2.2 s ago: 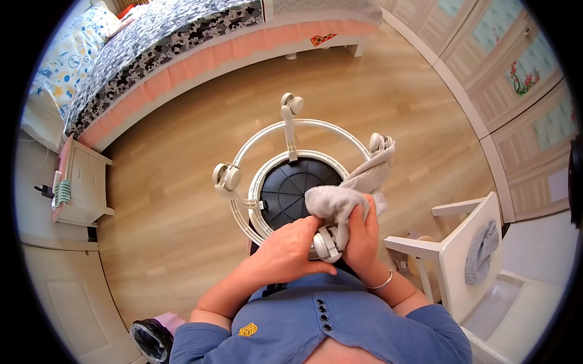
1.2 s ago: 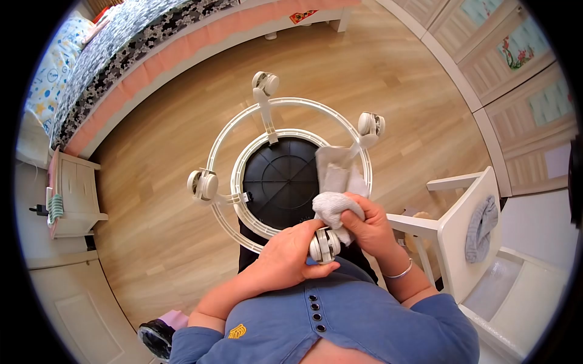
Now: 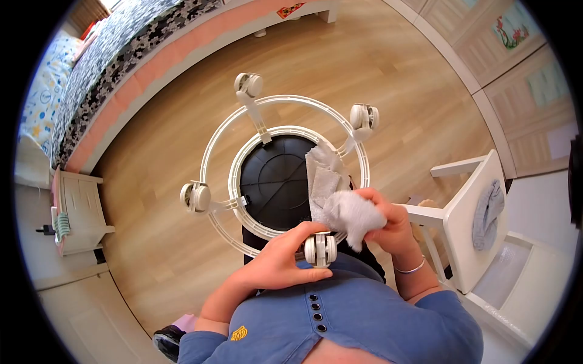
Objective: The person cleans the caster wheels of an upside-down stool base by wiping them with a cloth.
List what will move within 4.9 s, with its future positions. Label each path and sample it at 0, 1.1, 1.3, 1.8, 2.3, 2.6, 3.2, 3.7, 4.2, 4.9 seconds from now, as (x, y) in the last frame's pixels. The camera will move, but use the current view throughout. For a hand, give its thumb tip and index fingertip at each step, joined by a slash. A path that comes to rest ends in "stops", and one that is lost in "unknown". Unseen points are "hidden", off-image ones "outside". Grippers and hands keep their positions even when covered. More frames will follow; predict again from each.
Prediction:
white round stool with casters: (283, 175) (271, 181) (271, 185) (278, 189) (278, 188) (269, 189) (276, 186) stops
light gray cleaning cloth: (339, 197) (330, 213) (321, 215) (330, 218) (325, 207) (318, 217) (338, 195) (329, 206) (324, 197) (328, 203)
left hand: (328, 273)/(326, 229) (314, 268)/(320, 222) (311, 248)/(315, 215) (307, 221)/(318, 220) (308, 212)/(317, 218) (309, 217)/(317, 219) (315, 226)/(321, 221) (338, 254)/(328, 223) (338, 251)/(324, 226) (337, 252)/(328, 222)
right hand: (357, 242)/(356, 220) (363, 270)/(352, 246) (310, 267)/(313, 248) (339, 257)/(340, 242) (322, 234)/(326, 218) (341, 241)/(336, 211) (374, 181)/(355, 171) (337, 251)/(334, 226) (332, 220)/(326, 208) (353, 249)/(341, 228)

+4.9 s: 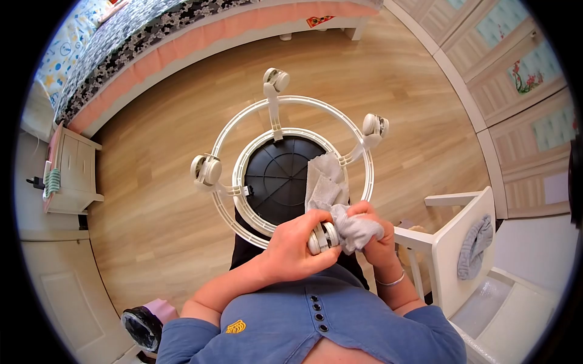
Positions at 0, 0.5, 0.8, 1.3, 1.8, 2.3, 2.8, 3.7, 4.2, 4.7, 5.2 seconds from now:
left hand: (335, 251)/(331, 220) (336, 253)/(332, 219) (335, 251)/(331, 218) (333, 254)/(330, 220) (334, 254)/(330, 222) (340, 252)/(326, 218) (337, 253)/(329, 224) (336, 260)/(334, 219) (335, 250)/(323, 224) (339, 249)/(327, 212) (329, 257)/(318, 229)
right hand: (352, 249)/(344, 228) (362, 246)/(342, 236) (355, 242)/(338, 222) (343, 249)/(334, 225) (357, 239)/(337, 228) (386, 200)/(354, 193) (384, 231)/(358, 212) (360, 245)/(336, 232) (394, 214)/(356, 205) (339, 230)/(334, 213) (335, 259)/(335, 239)

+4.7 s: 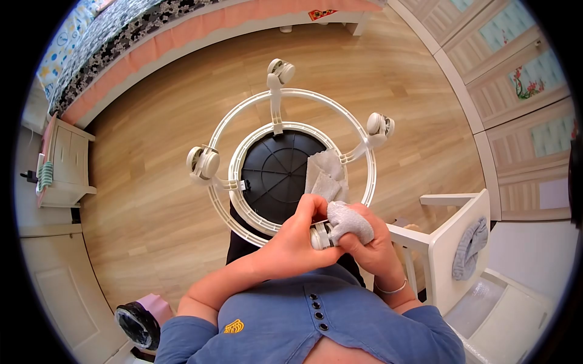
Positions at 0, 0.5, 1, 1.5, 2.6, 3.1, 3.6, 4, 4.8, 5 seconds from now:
left hand: (343, 251)/(331, 213) (333, 259)/(321, 229) (335, 263)/(325, 231) (335, 262)/(326, 232) (336, 264)/(328, 234) (334, 263)/(330, 231) (336, 261)/(331, 230) stops
right hand: (344, 232)/(339, 213) (338, 261)/(339, 240) (357, 232)/(344, 219) (338, 264)/(338, 241) (332, 256)/(330, 236) (339, 253)/(336, 235) (341, 239)/(338, 224) (342, 259)/(340, 245) (351, 251)/(338, 241) (359, 235)/(343, 227)

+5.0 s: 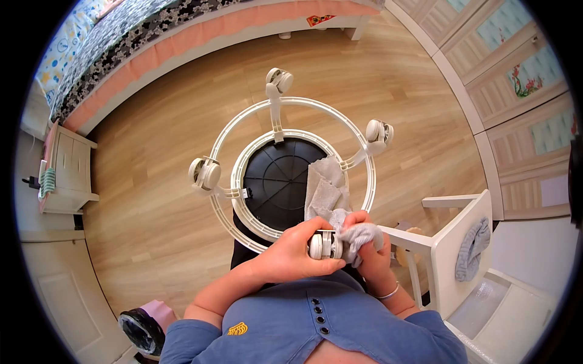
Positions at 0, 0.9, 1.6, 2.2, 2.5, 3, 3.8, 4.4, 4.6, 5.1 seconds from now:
white round stool with casters: (291, 177) (290, 177) (290, 176) (289, 176) (288, 174) (291, 176) (288, 176) (278, 183) (281, 187) (292, 196)
light gray cleaning cloth: (337, 209) (337, 213) (342, 212) (390, 200) (341, 207) (345, 216) (334, 208) (331, 206) (339, 206) (350, 207)
left hand: (340, 267)/(331, 236) (340, 267)/(332, 237) (341, 267)/(326, 231) (336, 267)/(334, 231) (334, 266)/(334, 215) (334, 261)/(332, 201) (336, 263)/(331, 202) (357, 261)/(351, 202) (365, 261)/(355, 203) (385, 257)/(366, 203)
right hand: (359, 241)/(344, 233) (359, 260)/(342, 255) (388, 221)/(349, 216) (462, 208)/(443, 180) (371, 246)/(338, 231) (368, 245)/(347, 234) (354, 248)/(346, 222) (352, 251)/(354, 237) (366, 244)/(361, 236) (381, 245)/(379, 233)

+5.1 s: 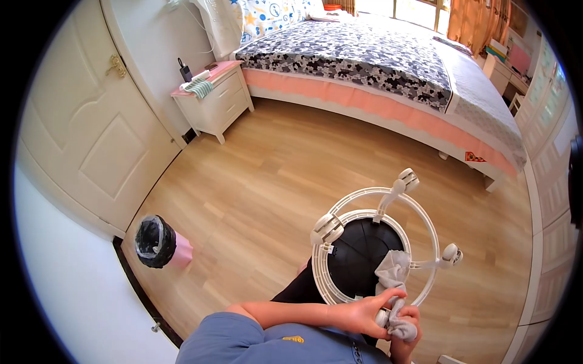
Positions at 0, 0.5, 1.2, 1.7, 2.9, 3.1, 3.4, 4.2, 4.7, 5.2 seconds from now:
white round stool with casters: (372, 252) (365, 248) (368, 240) (368, 239) (381, 246) (382, 246) (381, 246) (380, 246) stops
light gray cleaning cloth: (395, 289) (383, 289) (386, 280) (385, 281) (396, 290) (397, 288) (390, 285) (394, 281) (388, 282) (387, 276)
left hand: (387, 335)/(406, 294) (368, 337)/(392, 295) (367, 321)/(399, 284) (361, 326)/(393, 285) (360, 322)/(379, 302) (358, 321)/(378, 302) (357, 322)/(372, 302) (358, 322)/(375, 291) (358, 322)/(374, 295) (357, 324)/(371, 296)
right hand: (390, 329)/(396, 322) (371, 330)/(379, 325) (376, 309)/(388, 298) (367, 318)/(377, 310) (408, 317)/(393, 307) (402, 321)/(389, 304) (361, 321)/(373, 306) (394, 305)/(386, 299) (366, 321)/(375, 308) (358, 305)/(364, 294)

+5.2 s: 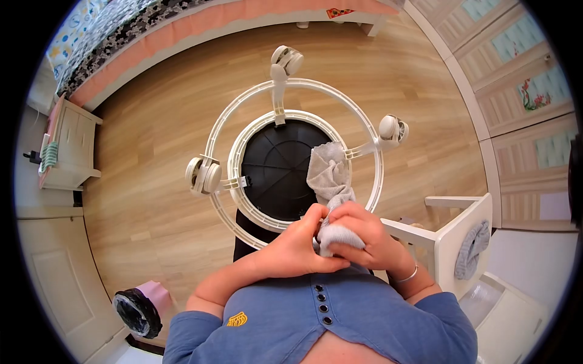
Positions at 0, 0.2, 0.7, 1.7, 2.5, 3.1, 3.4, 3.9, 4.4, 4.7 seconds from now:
white round stool with casters: (291, 164) (292, 165) (293, 167) (292, 169) (299, 174) (315, 171) (314, 170) (327, 162) (336, 152) (337, 154)
light gray cleaning cloth: (333, 196) (336, 186) (355, 200) (348, 190) (348, 190) (362, 211) (361, 206) (356, 203) (370, 182) (369, 192)
left hand: (344, 266)/(332, 222) (346, 265)/(334, 220) (328, 264)/(347, 226) (336, 267)/(343, 221) (331, 280)/(318, 252) (343, 269)/(358, 233) (340, 268)/(352, 239) (331, 259)/(338, 222) (334, 250)/(338, 202) (341, 247)/(345, 204)
right hand: (329, 252)/(325, 235) (340, 212)/(332, 209) (410, 200)/(372, 193) (387, 191)/(367, 182) (360, 197)/(352, 185) (365, 268)/(364, 243) (349, 267)/(358, 243) (339, 262)/(341, 235) (361, 215)/(370, 183) (344, 245)/(353, 217)

